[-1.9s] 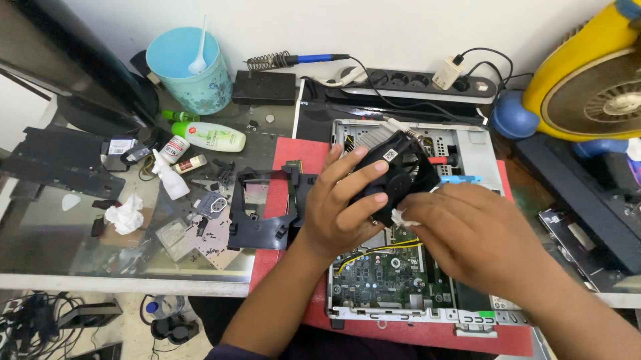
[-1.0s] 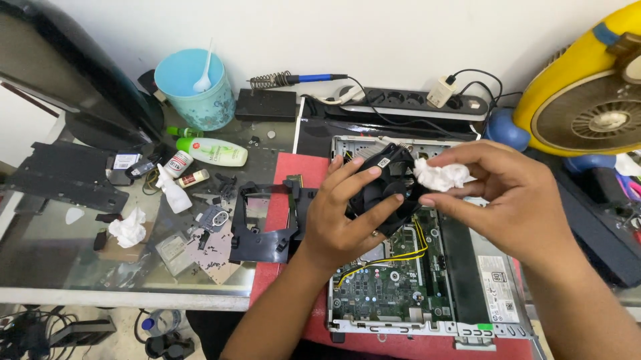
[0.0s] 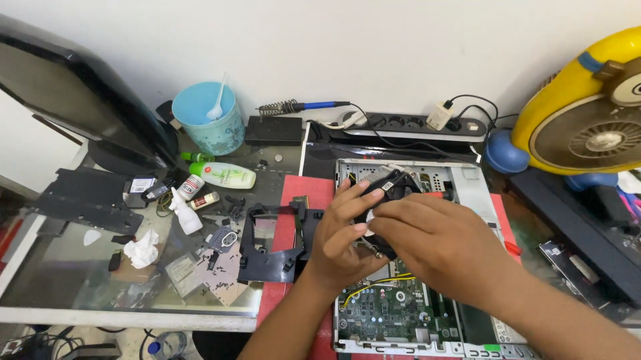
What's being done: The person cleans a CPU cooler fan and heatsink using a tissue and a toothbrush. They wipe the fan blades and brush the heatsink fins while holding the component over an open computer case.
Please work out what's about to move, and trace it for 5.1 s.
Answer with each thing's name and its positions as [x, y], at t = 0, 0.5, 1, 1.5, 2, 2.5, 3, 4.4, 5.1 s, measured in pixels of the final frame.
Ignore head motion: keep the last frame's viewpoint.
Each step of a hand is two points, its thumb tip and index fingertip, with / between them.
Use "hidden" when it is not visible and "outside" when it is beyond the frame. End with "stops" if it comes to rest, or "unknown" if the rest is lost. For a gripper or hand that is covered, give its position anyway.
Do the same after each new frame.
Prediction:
CPU cooler with black fan and silver heatsink: [389, 198] [393, 208] [387, 208] [386, 206] [389, 208] [406, 215] [408, 196] [378, 199] [352, 180]
crumpled white tissue: [370, 222] [399, 249] [431, 215] [422, 219] [417, 228] [445, 214] [482, 197] [481, 210] [444, 179]
left hand: [398, 248]/[363, 231] [404, 245]/[374, 222] [403, 231]/[395, 215] [392, 226]/[395, 215] [401, 233]/[396, 215] [421, 242]/[407, 213] [425, 226]/[402, 194] [409, 229]/[363, 187] [307, 179]/[352, 156]
right hand: [391, 230]/[372, 224] [427, 271]/[405, 262] [446, 229]/[424, 221] [439, 241]/[419, 227] [436, 243]/[415, 234] [459, 223]/[452, 213] [484, 206]/[492, 185] [481, 217]/[486, 199] [442, 185]/[452, 171]

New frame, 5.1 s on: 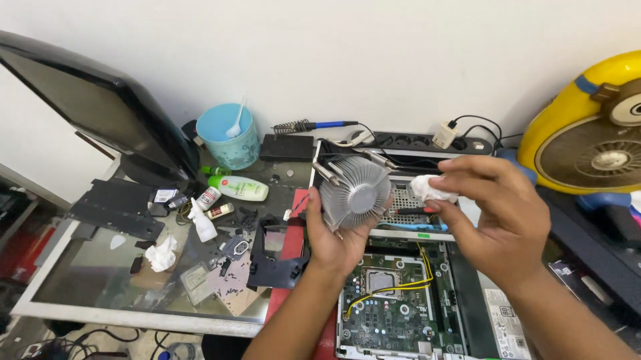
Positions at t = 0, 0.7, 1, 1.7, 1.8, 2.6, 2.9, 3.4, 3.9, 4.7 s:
CPU cooler with black fan and silver heatsink: [354, 192] [364, 197] [366, 201] [350, 195] [351, 195] [357, 196] [353, 193] [353, 193] [347, 192] [347, 190]
crumpled white tissue: [431, 189] [395, 196] [401, 194] hidden hidden hidden hidden hidden hidden hidden
blue toothbrush: [414, 226] [414, 226] [414, 226] [414, 226] [414, 226] [489, 205] [395, 210] [388, 206] [405, 203] [389, 205]
left hand: [312, 190]/[355, 170] [315, 192]/[363, 179] [319, 193]/[357, 179] [307, 193]/[362, 178] [308, 192]/[359, 175] [332, 205]/[359, 186] [361, 212]/[328, 174] [379, 216]/[320, 173] [370, 211]/[320, 177] [343, 215]/[310, 172]
right hand: [430, 194]/[437, 181] [400, 201]/[397, 197] [403, 196]/[400, 193] [525, 256]/[513, 236] [500, 232]/[493, 217] [529, 237]/[520, 208] [475, 234]/[432, 209] [460, 229]/[424, 208] [466, 231]/[437, 205] [444, 234]/[422, 208]

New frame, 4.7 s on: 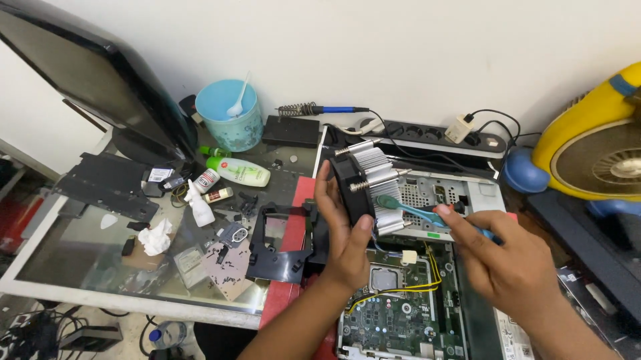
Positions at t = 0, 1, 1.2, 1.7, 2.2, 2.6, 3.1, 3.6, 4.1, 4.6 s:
CPU cooler with black fan and silver heatsink: [368, 188] [355, 190] [351, 194] [363, 208] [366, 210] [368, 211] [375, 211] [386, 217] [381, 214] [374, 209]
blue toothbrush: [431, 216] [450, 217] [434, 226] [438, 227] [431, 198] [435, 217] [440, 201] [454, 231] [452, 238] [449, 219]
left hand: [364, 217]/[326, 164] [369, 223]/[305, 177] [372, 233]/[303, 174] [398, 242]/[321, 185] [396, 244]/[319, 191] [399, 247]/[323, 186] [406, 247]/[332, 186] [420, 244]/[353, 194] [412, 232]/[353, 194] [406, 231]/[348, 193]
right hand: [465, 238]/[446, 210] [505, 227]/[473, 207] [485, 236]/[459, 214] [492, 249]/[469, 205] [486, 218]/[469, 177] [495, 230]/[481, 193] [492, 230]/[473, 184] [495, 240]/[474, 213] [495, 246]/[478, 217] [503, 240]/[485, 198]

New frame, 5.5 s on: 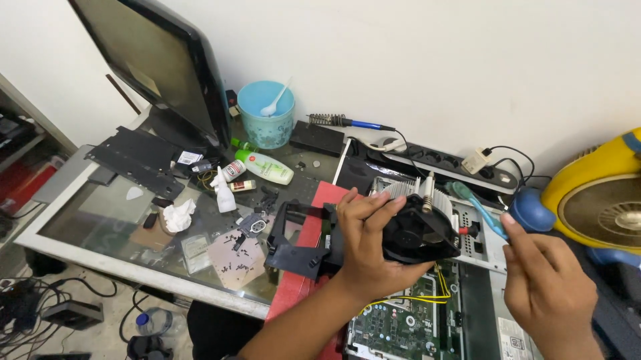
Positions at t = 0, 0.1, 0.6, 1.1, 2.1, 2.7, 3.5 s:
CPU cooler with black fan and silver heatsink: [416, 220] [416, 222] [433, 234] [425, 211] [404, 216] [429, 232] [428, 232]
blue toothbrush: [487, 215] [491, 223] [493, 226] [496, 231] [464, 238] [525, 240] [523, 228]
left hand: [442, 250]/[401, 202] [446, 258]/[404, 206] [438, 261]/[418, 247] [428, 244]/[371, 177] [427, 253]/[344, 190] [428, 268]/[369, 195] [429, 274]/[365, 189]
right hand: [511, 246]/[505, 219] [511, 253]/[506, 221] [458, 282]/[479, 221] [439, 252]/[480, 208] [476, 280]/[459, 222] [563, 235]/[541, 218] [577, 225]/[562, 209]

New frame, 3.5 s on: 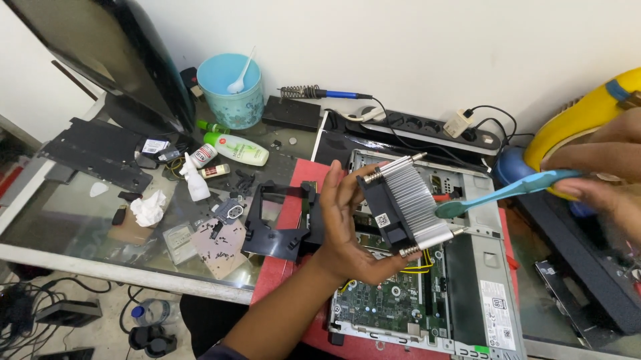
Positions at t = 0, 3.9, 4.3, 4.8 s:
CPU cooler with black fan and silver heatsink: [405, 207] [445, 201] [442, 205] [437, 225]
blue toothbrush: [507, 192] [608, 355] [549, 292] [517, 243]
left hand: [409, 250]/[334, 166] [471, 275]/[440, 172] [438, 243]/[382, 166] [428, 252]/[388, 207]
right hand: [562, 185]/[546, 168] outside/[631, 359] [591, 313]/[572, 282] [551, 260]/[544, 243]

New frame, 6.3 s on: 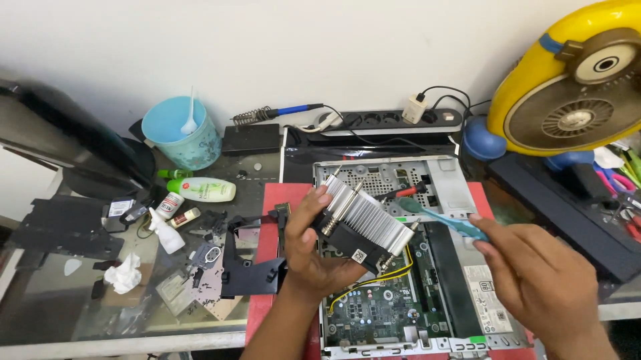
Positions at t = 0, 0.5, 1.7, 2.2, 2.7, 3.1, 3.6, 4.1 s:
CPU cooler with black fan and silver heatsink: [364, 226] [361, 227] [367, 226] [371, 215] [370, 197] [347, 208] [337, 199] [335, 199]
blue toothbrush: [447, 221] [423, 245] [410, 266] [444, 292] [448, 302] [424, 291] [439, 224] [385, 238]
left hand: [378, 253]/[309, 235] [370, 255]/[315, 245] [376, 262]/[356, 259] [374, 235]/[285, 204] [312, 234]/[323, 167] [337, 234]/[326, 189] [336, 236]/[292, 169] [335, 239]/[286, 169]
right hand: [481, 246]/[475, 218] [459, 263]/[451, 234] [410, 262]/[435, 254] [408, 263]/[451, 257] [401, 244]/[443, 247] [377, 235]/[421, 251] [458, 233]/[462, 219] [408, 250]/[423, 246]

